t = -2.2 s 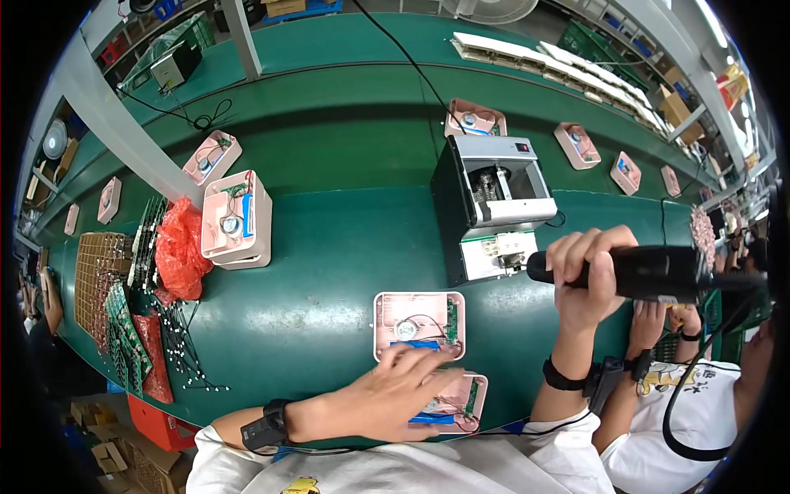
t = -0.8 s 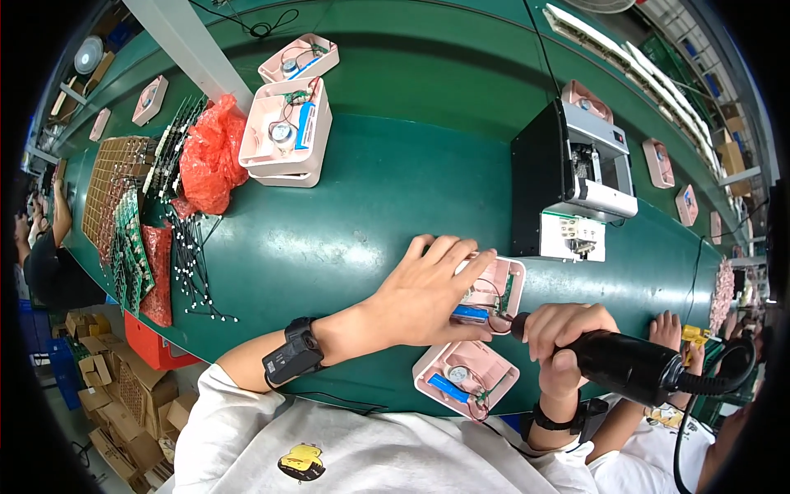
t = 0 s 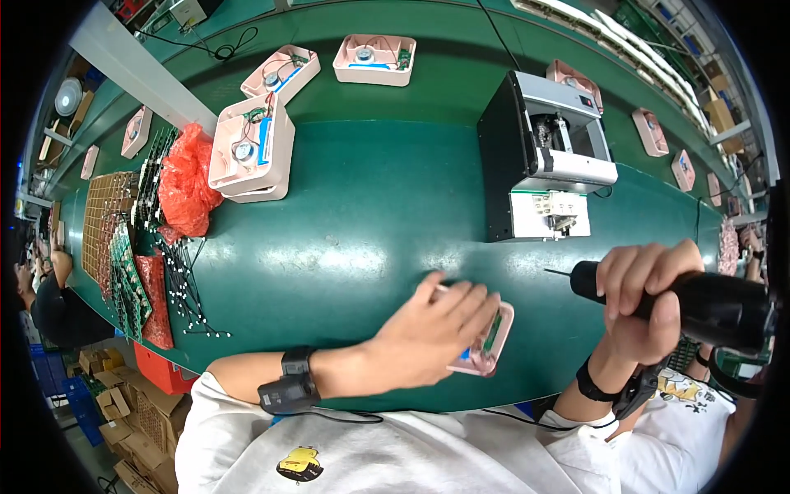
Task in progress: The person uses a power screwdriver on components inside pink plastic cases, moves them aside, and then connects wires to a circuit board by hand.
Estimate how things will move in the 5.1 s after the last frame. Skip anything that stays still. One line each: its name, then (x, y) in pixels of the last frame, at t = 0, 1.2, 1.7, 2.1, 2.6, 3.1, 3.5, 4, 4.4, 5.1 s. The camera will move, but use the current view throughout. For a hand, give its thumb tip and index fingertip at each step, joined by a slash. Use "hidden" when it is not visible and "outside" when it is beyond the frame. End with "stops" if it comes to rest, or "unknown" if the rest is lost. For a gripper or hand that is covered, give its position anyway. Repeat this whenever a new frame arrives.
black power screwdriver: (676, 300) (657, 283) (679, 259) (609, 323) (578, 319) (671, 344) (665, 325) (676, 255) (670, 268) (646, 297)
pink plastic case with electronics: (469, 331) (449, 274) (441, 269) (442, 268) (440, 267) (365, 126) (330, 49) (312, 42) stops
pink plastic case with electronics: (280, 74) (280, 74) (280, 74) (280, 74) (280, 74) (280, 74) (280, 74) (427, 56) (414, 272) (457, 299)
left hand: (462, 356)/(491, 296) (460, 311)/(475, 236) (457, 303)/(470, 227) (453, 303)/(469, 229) (452, 303)/(472, 230) (399, 202)/(404, 107) (357, 66)/(305, 43) (436, 88)/(403, 41) (432, 295)/(444, 217) (464, 333)/(483, 261)
right hand: (660, 305)/(655, 282) (608, 259)/(609, 255) (674, 231)/(662, 237) (566, 331)/(572, 310) (505, 317)/(528, 298) (677, 355)/(663, 321) (653, 325)/(645, 311) (656, 230)/(648, 230) (646, 243)/(641, 246) (617, 296)/(613, 278)

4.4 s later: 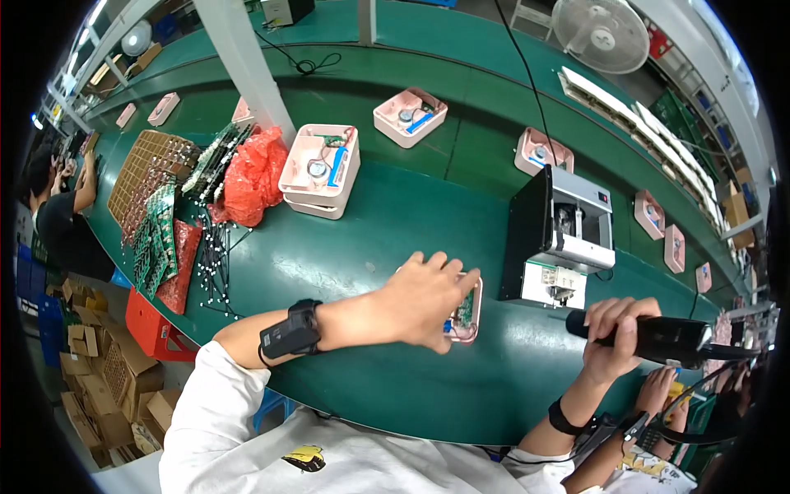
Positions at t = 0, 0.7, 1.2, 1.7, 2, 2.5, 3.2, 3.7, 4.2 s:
black power screwdriver: (642, 335) (613, 347) (576, 336) (574, 339) (575, 337) (645, 324) (569, 377) (564, 374) (586, 370)
pink plastic case with electronics: (442, 303) (464, 337) (463, 338) (463, 337) (463, 336) (467, 323) (467, 325) (468, 326) (459, 318)
left hand: (440, 334)/(466, 271) (459, 371)/(489, 314) (460, 371)/(488, 312) (460, 369)/(489, 312) (462, 369)/(490, 312) (465, 358)/(491, 295) unknown
right hand: (624, 312)/(621, 316) (590, 341)/(590, 333) (522, 320)/(538, 319) (520, 322)/(535, 322) (528, 322)/(541, 322) (629, 313)/(624, 313) (515, 375)/(532, 362) (511, 369)/(529, 358) (562, 374)/(566, 359)

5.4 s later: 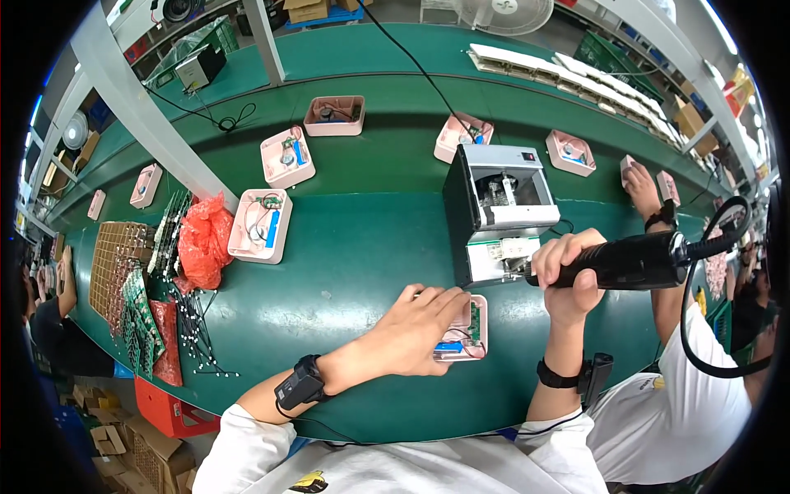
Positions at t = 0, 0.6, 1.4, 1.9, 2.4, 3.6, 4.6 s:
black power screwdriver: (611, 264) (557, 294) (549, 287) (578, 256) (610, 251) (559, 361) (601, 268)
pink plastic case with electronics: (286, 157) (286, 157) (286, 157) (324, 149) (379, 209) (442, 401) (449, 400)
left hand: (442, 357)/(463, 296) (445, 358)/(465, 299) (445, 335)/(455, 283) (340, 153)/(294, 142) (370, 247)/(344, 182) (439, 392)/(454, 336) (441, 428)/(467, 375)
right hand: (587, 277)/(565, 255) (515, 314)/(512, 288) (518, 311)/(512, 288) (513, 260)/(530, 246) (550, 267)/(552, 260) (502, 388)/(507, 349) (583, 293)/(562, 265)

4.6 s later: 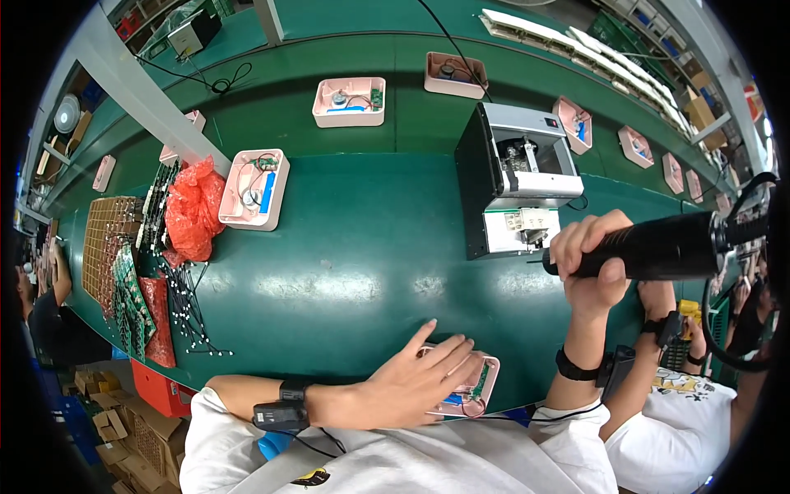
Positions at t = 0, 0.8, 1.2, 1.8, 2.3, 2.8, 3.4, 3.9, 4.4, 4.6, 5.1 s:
black power screwdriver: (636, 251) (582, 295) (585, 294) (654, 269) (630, 312) (565, 328) (575, 332) (563, 333) (630, 308) (652, 270) (598, 223)
pink plastic case with electronics: (458, 380) (456, 317) (462, 315) (453, 292) (450, 293) (443, 292) (445, 292) (444, 288) (409, 258) (362, 52) (362, 52)
pink plastic case with electronics: (254, 189) (254, 189) (254, 189) (254, 189) (254, 189) (254, 189) (254, 189) (254, 189) (254, 189) (257, 180) (362, 229)
left hand: (447, 409)/(477, 354) (440, 348)/(462, 277) (444, 347)/(467, 275) (438, 337)/(444, 255) (449, 329)/(452, 250) (445, 331)/(450, 250) (447, 331)/(450, 251) (444, 329)/(449, 247) (405, 285)/(407, 211) (300, 183)/(258, 150) (360, 260)/(330, 199)
right hand: (620, 277)/(592, 243) (529, 324)/(527, 286) (524, 322)/(522, 283) (574, 266)/(579, 242) (597, 334)/(573, 297) (502, 360)/(508, 322) (507, 363)/(515, 321) (494, 359)/(503, 319) (620, 332)/(587, 291) (610, 286)/(596, 244) (539, 239)/(554, 230)

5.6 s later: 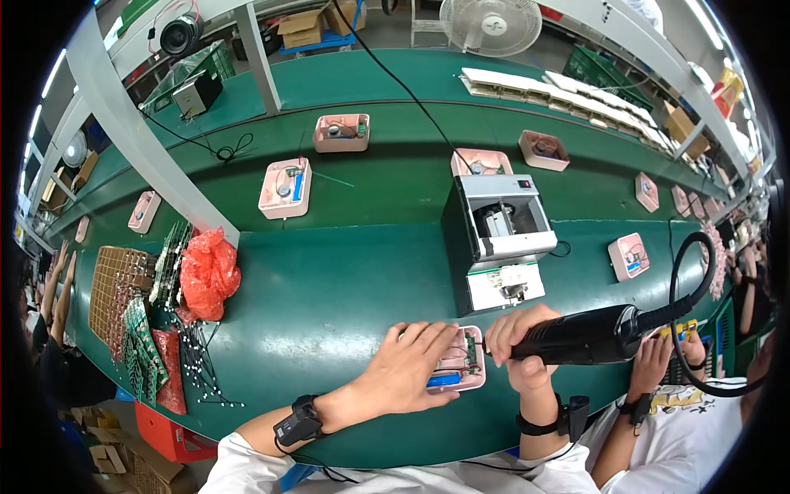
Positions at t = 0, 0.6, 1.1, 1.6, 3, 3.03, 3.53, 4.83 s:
black power screwdriver: (570, 337) (543, 314) (538, 296) (579, 280) (545, 400) (545, 401) (521, 392) (614, 310)
pink plastic case with electronics: (447, 358) (443, 354) (451, 365) (451, 365) (440, 361) (441, 361) (437, 361) (430, 341)
pink plastic case with electronics: (285, 188) (285, 188) (303, 181) (399, 311) (435, 424) (435, 425) (450, 434) (417, 413)
left hand: (452, 392)/(452, 326) (450, 392)/(446, 323) (322, 199)/(272, 169) (352, 346)/(354, 257) (421, 459)/(458, 407) (421, 459)/(457, 407) (417, 452)/(457, 409) (415, 425)/(444, 388)
right hand: (524, 371)/(515, 336) (492, 339)/(493, 318) (480, 314)/(492, 299) (523, 288)/(533, 283) (499, 430)/(496, 393) (498, 430)/(495, 393) (464, 405)/(481, 391) (605, 326)/(573, 303)

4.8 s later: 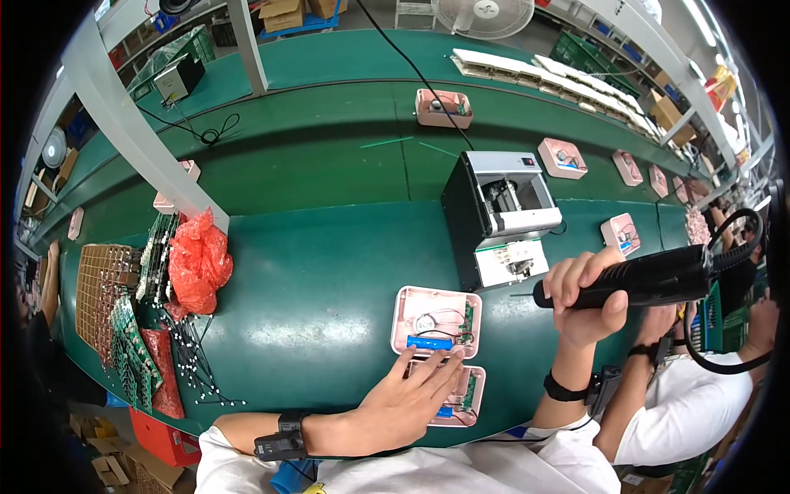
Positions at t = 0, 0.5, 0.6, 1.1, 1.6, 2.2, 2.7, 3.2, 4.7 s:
black power screwdriver: (627, 280) (570, 380) (566, 382) (558, 388) (637, 308) (592, 341) (543, 381) (527, 385) (606, 325)
pink plastic case with electronics: (437, 322) (437, 322) (437, 322) (437, 322) (398, 236) (394, 170) stops
pink plastic case with electronics: (444, 394) (444, 379) (445, 379) (444, 380) (403, 304) (425, 335) (425, 336) (418, 341) (366, 138)
pink plastic case with electronics: (176, 184) (176, 184) (176, 184) (176, 184) (176, 184) (176, 184) (176, 184) (176, 184) (467, 350)
left hand: (427, 408)/(454, 368) (435, 407)/(455, 371) (434, 407)/(455, 371) (434, 408)/(455, 369) (379, 346)/(394, 277) (439, 377)/(439, 313) (438, 377)/(441, 313) (441, 377)/(438, 312) (434, 381)/(448, 319)
right hand: (622, 295)/(586, 275) (531, 415)/(517, 378) (511, 412)/(512, 381) (513, 416)/(507, 380) (629, 329)/(600, 288) (583, 367)/(547, 337) (505, 426)/(488, 377) (485, 423)/(477, 375) (578, 362)/(550, 326)

